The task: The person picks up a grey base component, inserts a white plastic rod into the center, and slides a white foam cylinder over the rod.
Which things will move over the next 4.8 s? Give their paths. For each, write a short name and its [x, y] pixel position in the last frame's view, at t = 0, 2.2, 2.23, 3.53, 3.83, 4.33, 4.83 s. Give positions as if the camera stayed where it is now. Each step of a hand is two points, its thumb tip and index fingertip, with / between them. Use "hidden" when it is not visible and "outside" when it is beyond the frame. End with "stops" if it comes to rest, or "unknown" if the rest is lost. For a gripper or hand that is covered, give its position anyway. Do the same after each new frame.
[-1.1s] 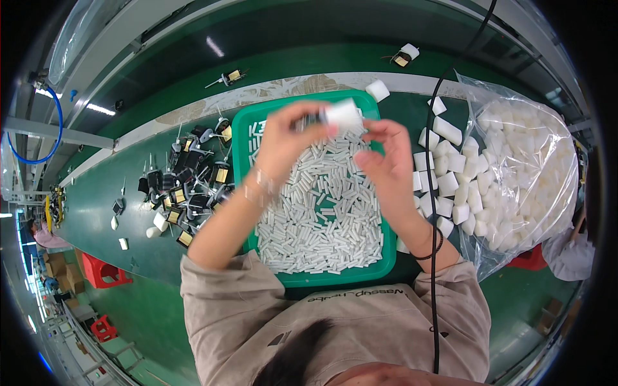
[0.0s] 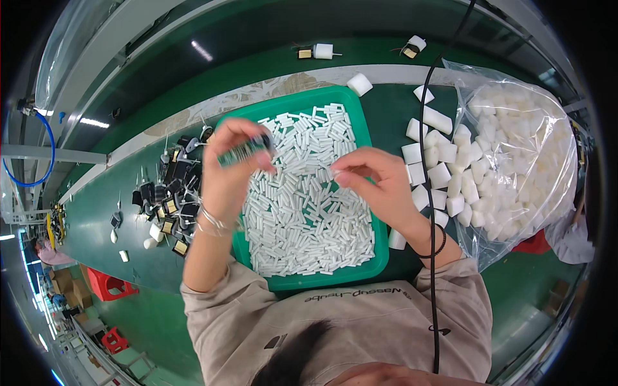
grey base component with circuit board: [246, 150] [248, 164] [246, 164] [264, 68] [383, 44] stops
white foam cylinder: [359, 84] [358, 77] [354, 81] [289, 62] [400, 44] stops
grey base component with circuit board: hidden hidden hidden [179, 148] [179, 148] [178, 154] [226, 178]
left hand: [269, 151]/[256, 131] [282, 165]/[267, 143] [280, 166]/[266, 145] [295, 66]/[269, 48] [270, 63]/[239, 40] [182, 158]/[184, 135] [254, 184]/[240, 141]
right hand: [342, 174]/[336, 164] [359, 89]/[356, 67] [352, 98]/[352, 74] [341, 149]/[366, 100] [322, 213]/[318, 204] [327, 198]/[321, 197] [330, 173]/[328, 165]

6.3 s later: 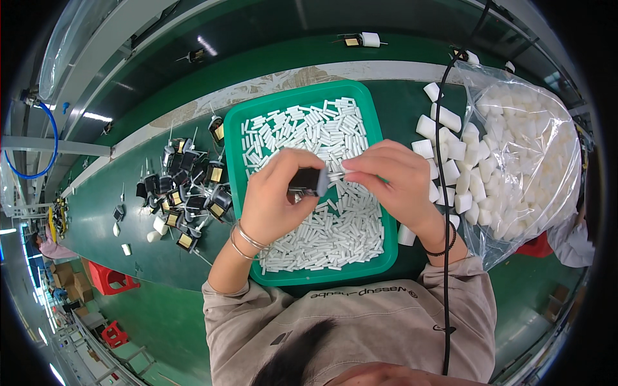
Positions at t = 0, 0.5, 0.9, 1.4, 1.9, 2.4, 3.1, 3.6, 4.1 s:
grey base component with circuit board: [309, 181] [311, 185] [298, 169] [291, 156] [293, 165] [303, 179] [344, 144] [353, 132] [336, 39]
white foam cylinder: [433, 92] [433, 92] [433, 92] [400, 87] [353, 148] [342, 171] [382, 139] [389, 130] [352, 37]
white plastic rod: [337, 175] [338, 178] [320, 167] [312, 153] [318, 156] hidden hidden hidden hidden
left hand: [309, 187]/[317, 155] [327, 197]/[320, 168] [310, 184]/[302, 164] [306, 165]/[294, 147] [310, 174]/[297, 144] [329, 186]/[315, 158] [370, 158]/[359, 116] [374, 149]/[369, 102] [348, 48]/[338, 39]
right hand: [355, 172]/[350, 159] [359, 177]/[351, 166] [386, 123]/[382, 101] [407, 95]/[403, 80] [359, 157]/[355, 126] [353, 181]/[356, 149] [373, 157]/[388, 121] [379, 148]/[404, 116] [381, 121]/[398, 86]

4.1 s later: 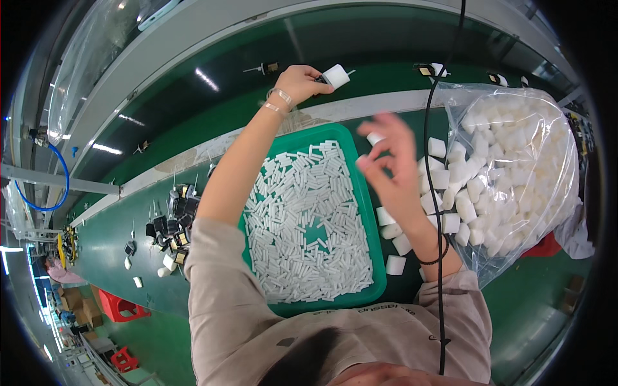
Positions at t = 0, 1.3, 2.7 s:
grey base component with circuit board: [320, 80] [336, 90] [336, 90]
grey base component with circuit board: hidden [248, 203] [278, 240]
white plastic rod: hidden [324, 209] [307, 240]
left hand: [332, 88]/[323, 79] [258, 215]/[255, 187] [303, 248]/[290, 228]
right hand: [359, 165]/[374, 127] [334, 211]/[326, 199] [326, 243]/[320, 238]

